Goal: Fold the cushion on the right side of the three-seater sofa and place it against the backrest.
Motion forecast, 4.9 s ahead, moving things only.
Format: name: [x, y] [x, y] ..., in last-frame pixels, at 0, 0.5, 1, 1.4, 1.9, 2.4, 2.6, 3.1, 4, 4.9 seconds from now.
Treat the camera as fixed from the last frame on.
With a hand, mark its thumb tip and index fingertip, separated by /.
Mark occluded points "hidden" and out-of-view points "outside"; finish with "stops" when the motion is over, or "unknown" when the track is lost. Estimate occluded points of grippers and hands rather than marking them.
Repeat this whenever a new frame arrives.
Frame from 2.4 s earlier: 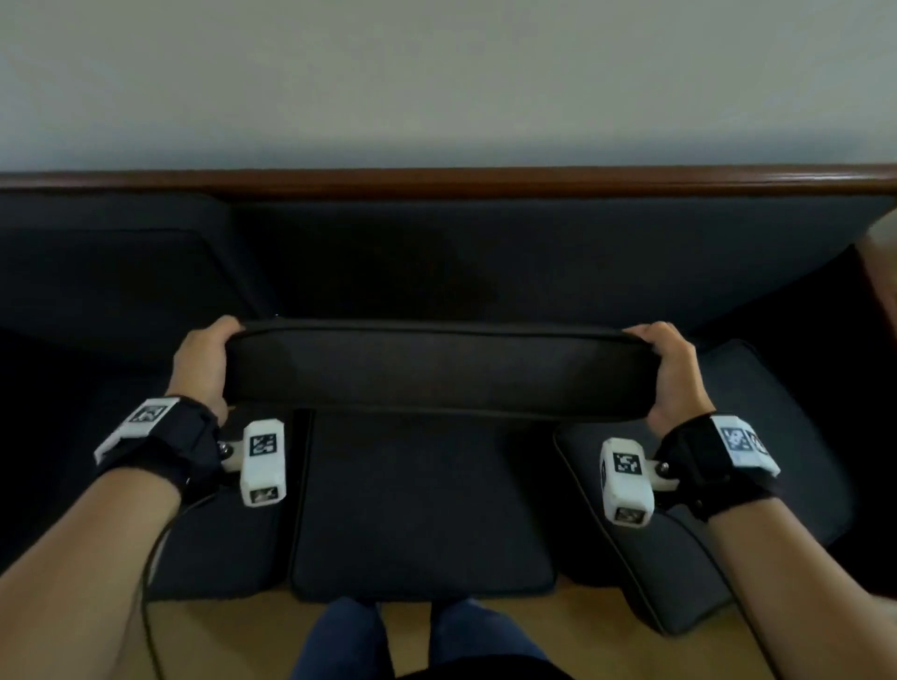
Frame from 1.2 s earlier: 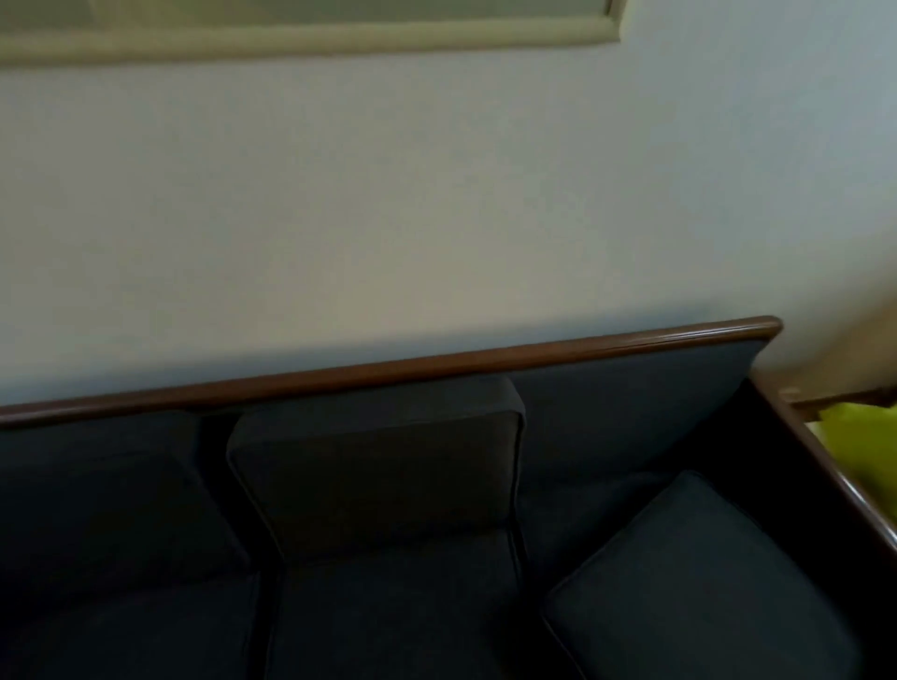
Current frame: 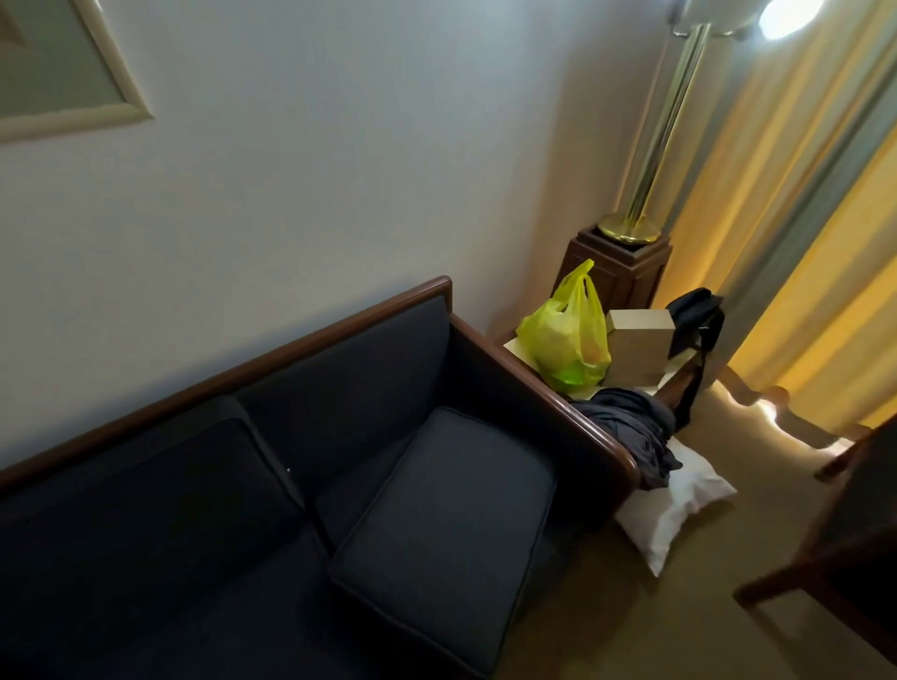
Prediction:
dark grey back cushion: [446, 533] [446, 533] [446, 533] [451, 517] [459, 521] [453, 493] [450, 468] [433, 460] [452, 477] [417, 473]

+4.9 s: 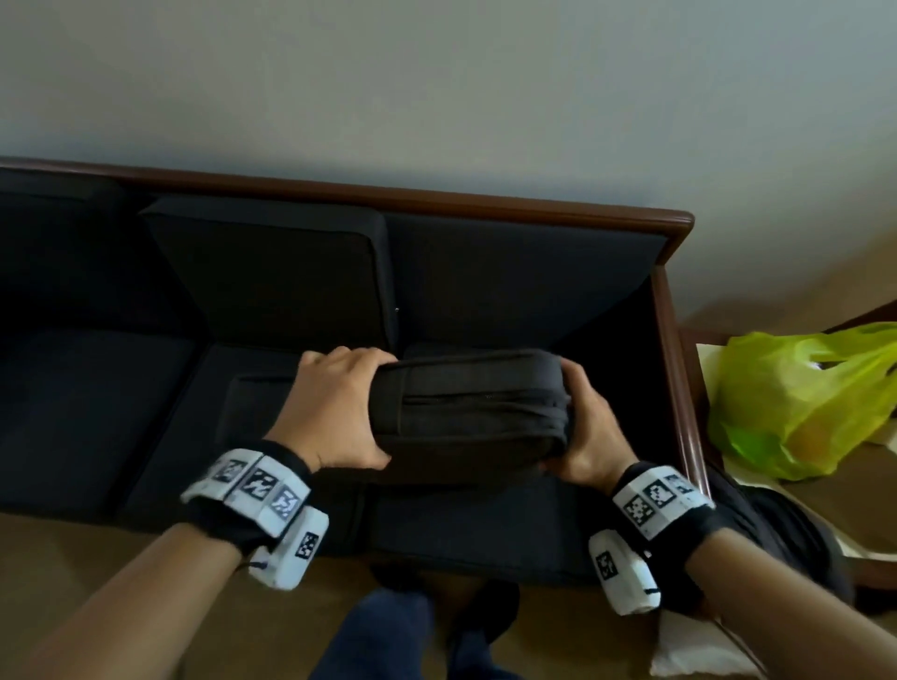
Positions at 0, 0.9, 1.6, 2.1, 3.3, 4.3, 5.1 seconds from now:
dark grey back cushion: [428, 418] [473, 424] [540, 450] [592, 480] [472, 489] [474, 458] [535, 280]
left hand: [391, 465]/[393, 369] [423, 471]/[395, 356] [465, 500]/[483, 393] [487, 497]/[498, 430] [370, 506]/[364, 412] [349, 404]/[360, 400] [426, 279]/[410, 270]
right hand: [521, 454]/[534, 357] [575, 458]/[572, 388] [545, 493]/[566, 396] [612, 524]/[643, 432] [594, 506]/[650, 471] [640, 453]/[666, 481] [629, 295]/[659, 300]

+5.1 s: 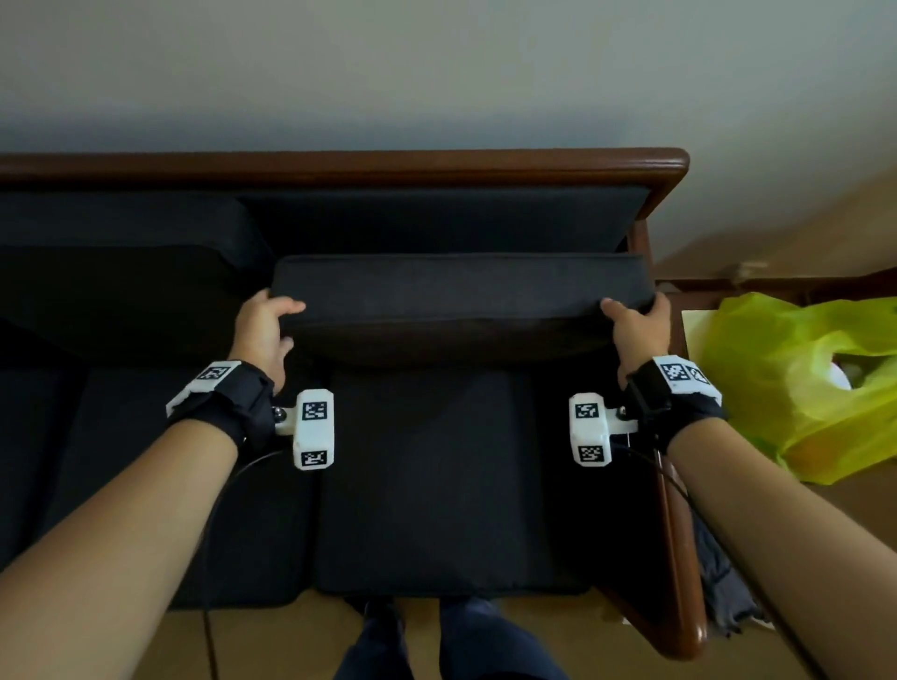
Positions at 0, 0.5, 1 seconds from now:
dark grey back cushion: [460, 306] [459, 288] [430, 314]
left hand: [307, 310]/[289, 288] [343, 311]/[300, 256] unknown
right hand: [598, 298]/[638, 291] [596, 280]/[640, 257] unknown

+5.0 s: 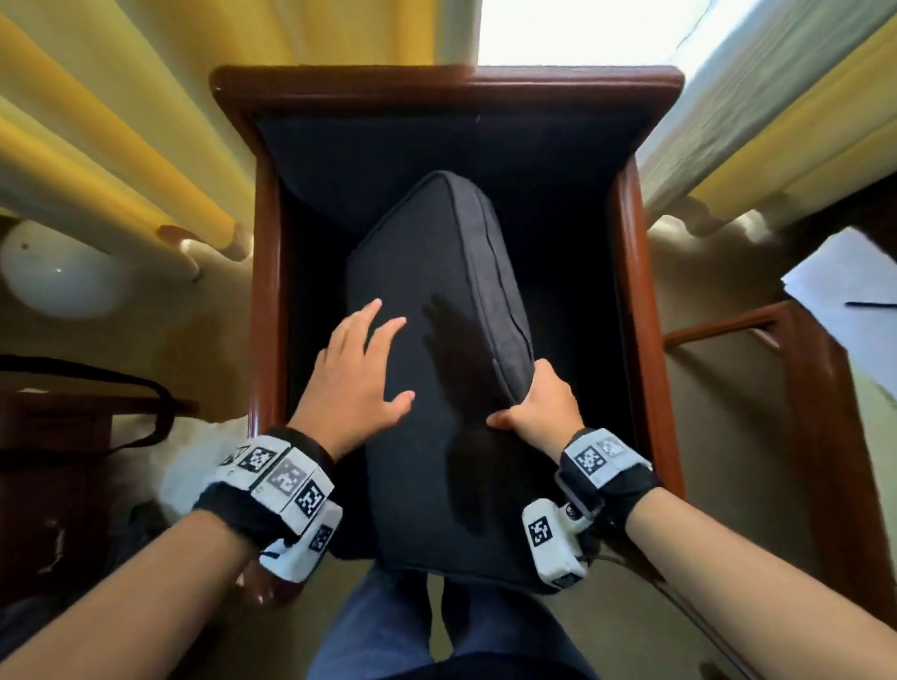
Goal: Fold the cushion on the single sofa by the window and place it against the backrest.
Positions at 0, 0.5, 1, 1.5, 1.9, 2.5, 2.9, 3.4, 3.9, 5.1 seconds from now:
dark grey armchair cushion: [442, 379] [461, 443] [481, 471] [450, 446] [393, 383] [502, 372] [490, 386] [529, 415] [481, 388] [434, 361]
left hand: [410, 396]/[395, 320] [372, 462]/[401, 355] [293, 448]/[320, 391] [524, 363]/[561, 319] [534, 385]/[532, 319] [477, 384]/[492, 235] [404, 387]/[399, 218] [430, 403]/[436, 271] [618, 368]/[666, 212] [285, 221]/[258, 219]
right hand: [483, 418]/[522, 386] [531, 469]/[519, 404] [568, 479]/[554, 431] [654, 450]/[668, 348] [469, 421]/[523, 311] [595, 377]/[637, 242] [601, 410]/[609, 304] [658, 427]/[680, 318] [596, 391]/[656, 246] [668, 354]/[646, 363]

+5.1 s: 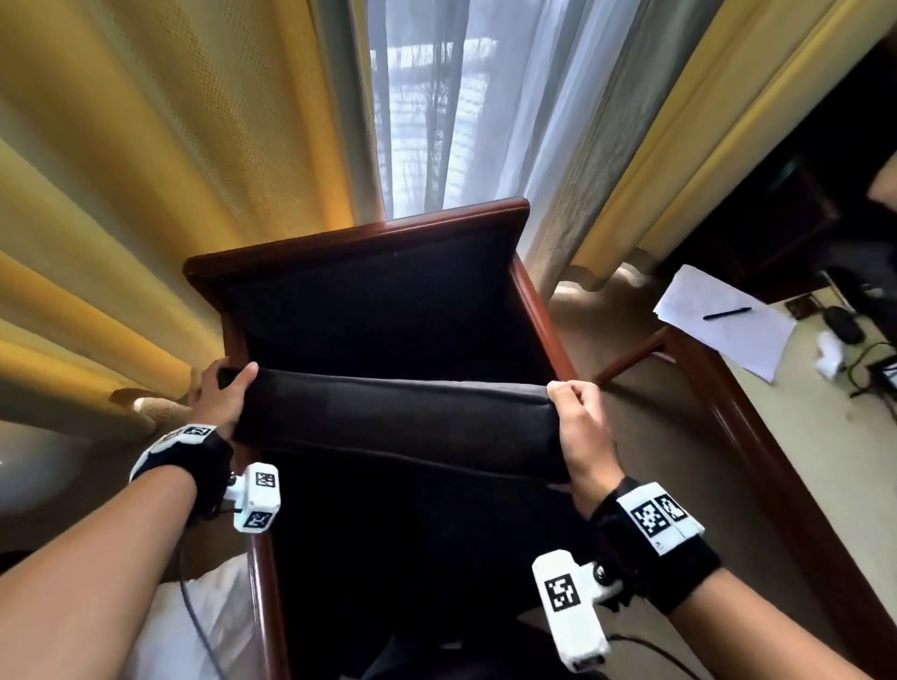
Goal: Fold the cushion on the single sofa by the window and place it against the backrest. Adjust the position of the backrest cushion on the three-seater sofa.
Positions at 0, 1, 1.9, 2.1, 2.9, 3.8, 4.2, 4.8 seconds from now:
dark grey armchair cushion: [404, 435] [433, 382] [387, 301] [386, 301] [409, 306] hidden hidden hidden
left hand: [260, 358]/[233, 361] [220, 347]/[172, 366] [280, 307]/[225, 300] [280, 307]/[228, 300] unknown
right hand: [554, 381]/[549, 392] [596, 310]/[600, 311] [487, 264]/[512, 236] [485, 263]/[508, 235] unknown

